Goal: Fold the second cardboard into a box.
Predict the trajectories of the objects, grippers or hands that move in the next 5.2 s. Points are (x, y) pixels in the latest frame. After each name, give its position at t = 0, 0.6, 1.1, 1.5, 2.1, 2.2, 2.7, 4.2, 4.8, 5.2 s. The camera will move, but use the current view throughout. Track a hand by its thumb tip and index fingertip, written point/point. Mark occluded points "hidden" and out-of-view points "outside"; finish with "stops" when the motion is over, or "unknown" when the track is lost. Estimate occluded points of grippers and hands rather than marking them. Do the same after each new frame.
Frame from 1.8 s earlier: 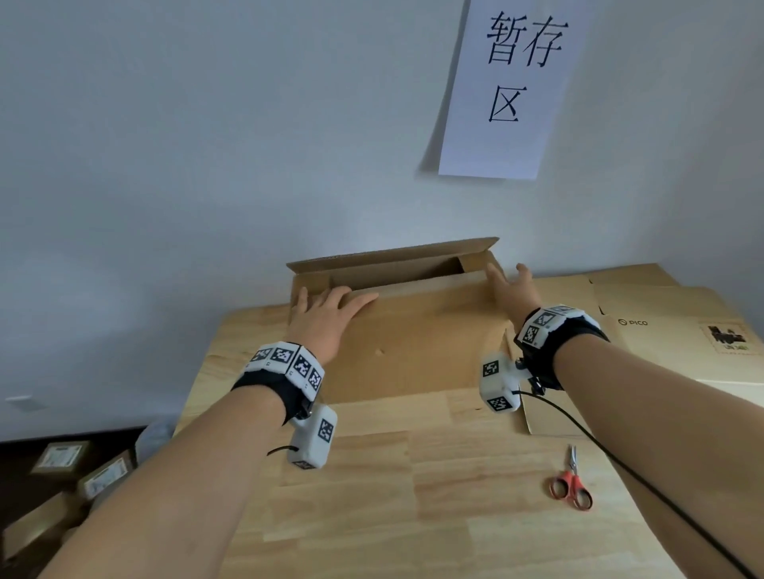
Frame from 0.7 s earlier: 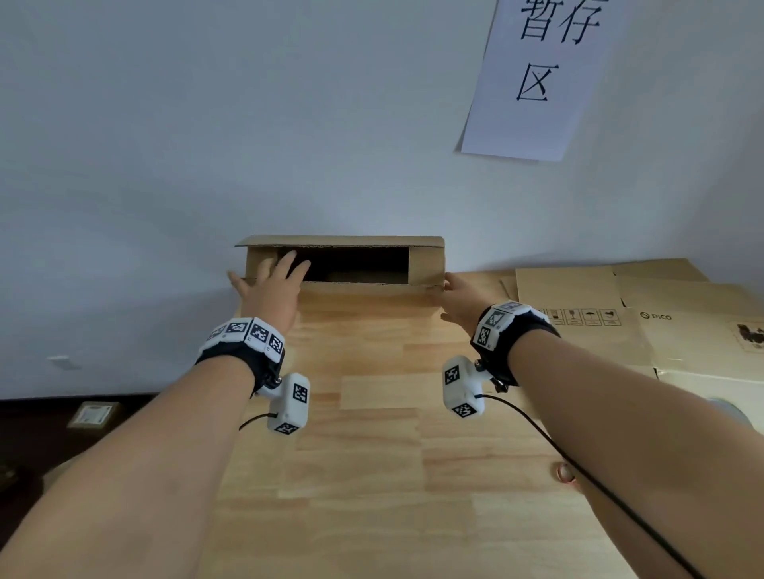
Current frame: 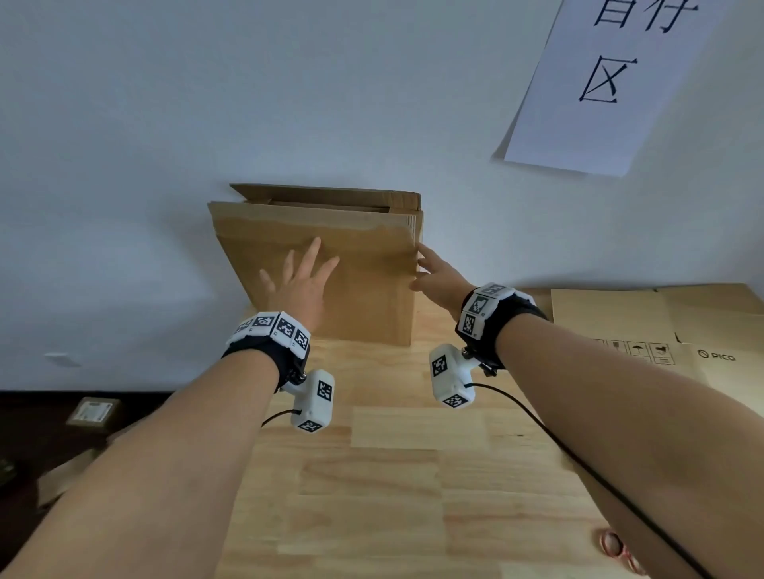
plain brown cardboard box: (328, 265) (303, 259) stops
PICO cardboard box: (680, 352) (680, 352) (680, 352) (680, 352) (711, 373) (721, 373) (658, 343) (536, 410) (520, 420) (530, 407)
left hand: (309, 297)/(337, 255) (394, 343)/(413, 319) (582, 433)/(574, 411) (615, 465)/(585, 459) (666, 417)/(654, 418) (673, 412)/(678, 416) (609, 387)/(607, 391) (439, 457)/(420, 460) (443, 396)/(427, 395) (451, 333)/(448, 370)
right hand: (414, 288)/(414, 242) (553, 392)/(549, 374) outside outside outside outside outside outside (708, 451)/(710, 475) (759, 507)/(755, 510)

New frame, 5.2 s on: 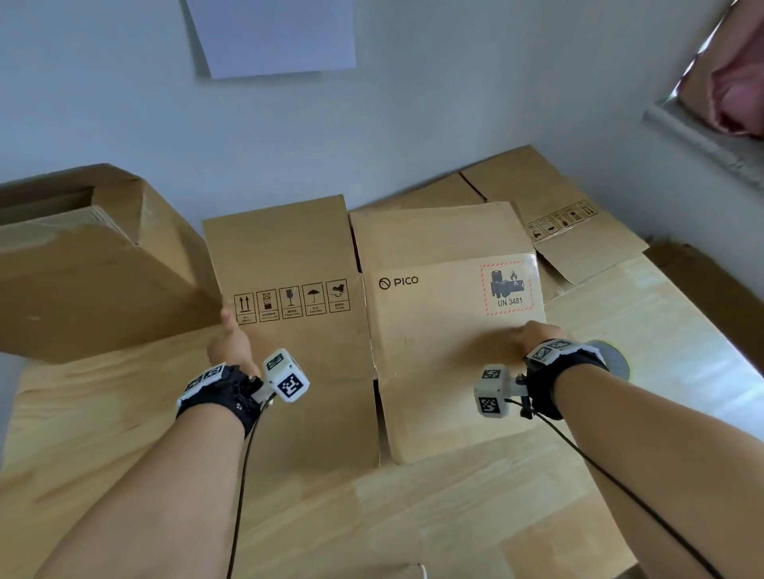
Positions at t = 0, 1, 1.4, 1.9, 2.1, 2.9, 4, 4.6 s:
PICO cardboard box: (372, 328) (354, 345) (379, 357) (403, 378) (407, 376) (410, 397) (398, 368) (403, 359)
left hand: (218, 302)/(245, 338) (49, 319)/(78, 330) (178, 382)/(181, 352) (213, 383)/(172, 342) (242, 384)/(194, 345) (252, 350)/(276, 366) (222, 329)/(276, 300) (273, 315)/(305, 297)
right hand: (522, 347)/(524, 348) (578, 267)/(538, 281) (548, 276)/(514, 296) (506, 257)/(549, 182) (479, 309)/(435, 266) (445, 336)/(463, 363) (460, 328)/(481, 361) (471, 335)/(487, 369)

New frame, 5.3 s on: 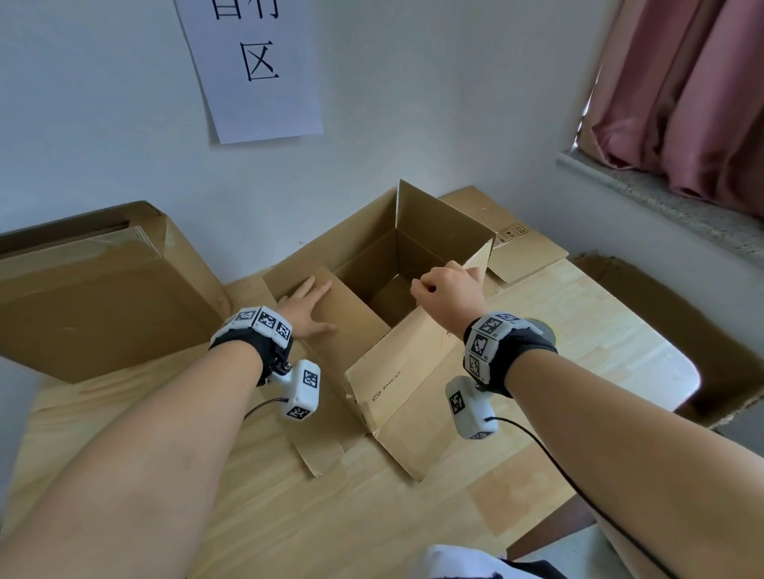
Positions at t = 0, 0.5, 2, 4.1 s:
PICO cardboard box: (376, 322) (390, 320) (396, 324) (376, 330)
left hand: (338, 328)/(330, 282) (338, 322)/(324, 301) (324, 277)/(331, 238) (308, 242)/(316, 222)
right hand: (420, 276)/(432, 305) (471, 255)/(487, 217) (450, 258)/(469, 284) (416, 276)/(422, 279)

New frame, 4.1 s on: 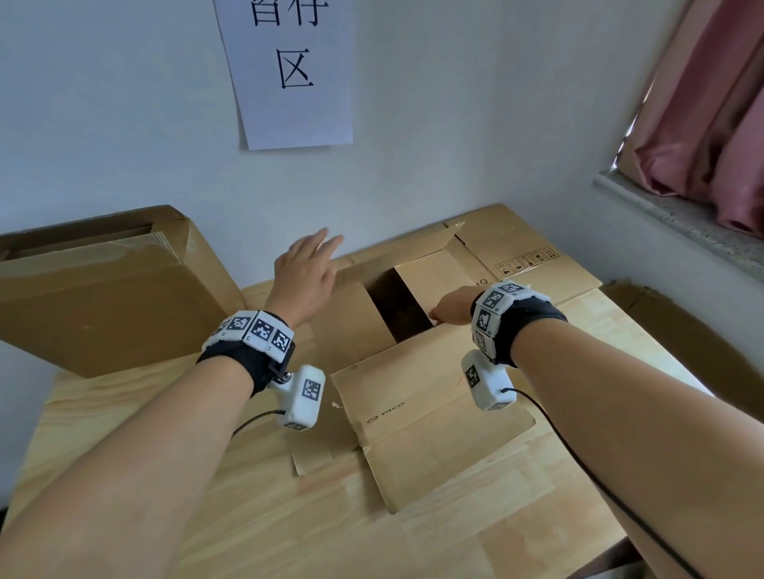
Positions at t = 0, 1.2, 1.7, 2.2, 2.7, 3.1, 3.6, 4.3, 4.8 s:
PICO cardboard box: (394, 358) (407, 360) (396, 318) (363, 293) (367, 299) (358, 304) (352, 307) (330, 311) (326, 345)
left hand: (331, 264)/(341, 242) (356, 343)/(347, 315) (316, 325)/(306, 297) (330, 318)/(307, 320) (322, 252)/(311, 267) (308, 284)/(304, 282) (280, 300)/(277, 295) (277, 355)/(283, 351) (255, 383)/(259, 387)
right hand: (441, 306)/(447, 308) (476, 321)/(489, 339) (457, 254)/(463, 270) (386, 237)/(375, 201) (349, 310)/(329, 285) (437, 255)/(473, 235) (427, 263)/(448, 248) (380, 278)/(384, 274) (320, 358)/(327, 356)

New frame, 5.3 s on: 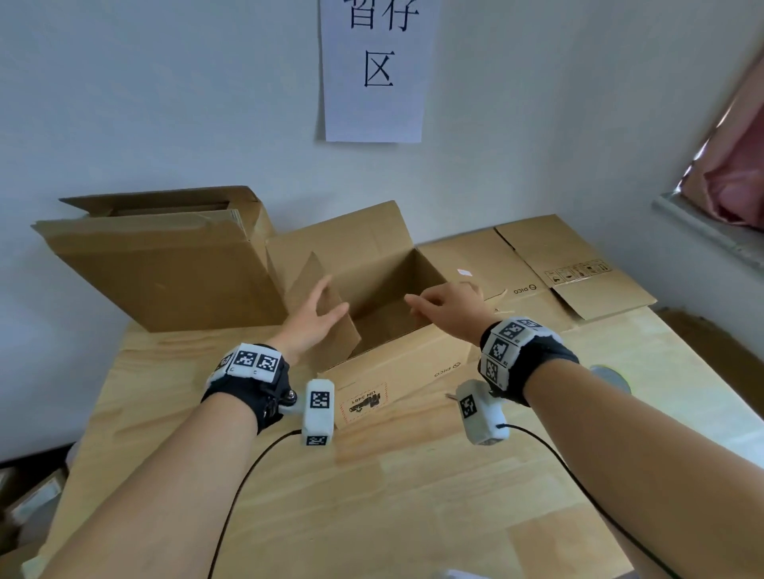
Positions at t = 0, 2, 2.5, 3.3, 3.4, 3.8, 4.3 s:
PICO cardboard box: (376, 316) (394, 331) (392, 328) (382, 329) stops
left hand: (346, 302)/(334, 276) (309, 395)/(350, 350) (317, 397)/(348, 349) (312, 391)/(341, 343) (297, 389)/(332, 343) (302, 388)/(323, 353) (321, 355)/(317, 362)
right hand: (407, 291)/(419, 318) (483, 309)/(490, 315) (488, 295)/(488, 299) (464, 342)/(446, 334) (464, 343)/(449, 335) (457, 350)/(455, 344) (489, 331)/(473, 319)

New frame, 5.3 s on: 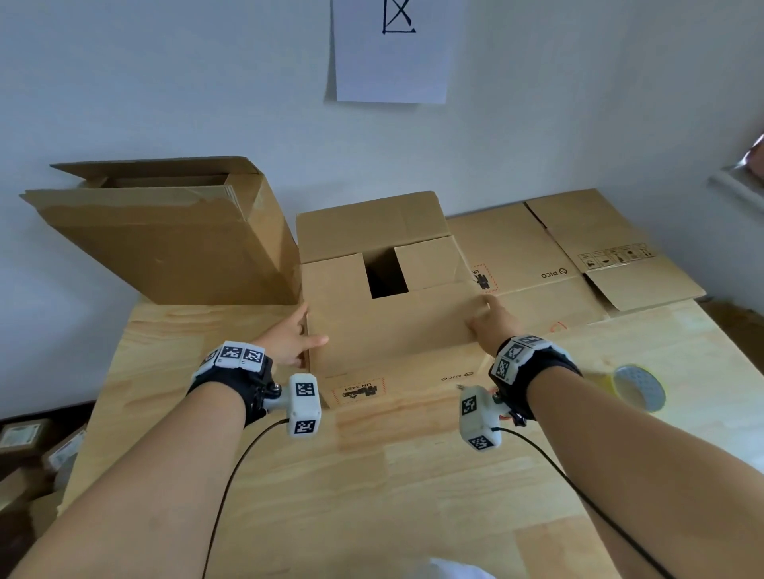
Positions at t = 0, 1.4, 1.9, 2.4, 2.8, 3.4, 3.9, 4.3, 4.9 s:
PICO cardboard box: (388, 304) (382, 301) (374, 311) (385, 316) (391, 313) (388, 322) (387, 368) (384, 386) (385, 403)
left hand: (328, 343)/(306, 298) (307, 229)/(299, 247) (277, 226)/(296, 260) (335, 313)/(336, 293) (331, 313)/(334, 294) (321, 318)/(327, 298) (315, 361)/(324, 339) (319, 380)/(327, 356) (319, 394)/(327, 368)
right hand: (472, 321)/(483, 297) (400, 345)/(432, 300) (397, 346)/(432, 300) (401, 344)/(433, 298) (458, 305)/(463, 273) (454, 308)/(455, 280) (463, 362)/(465, 328) (454, 395)/(446, 360) (429, 471)/(415, 371)

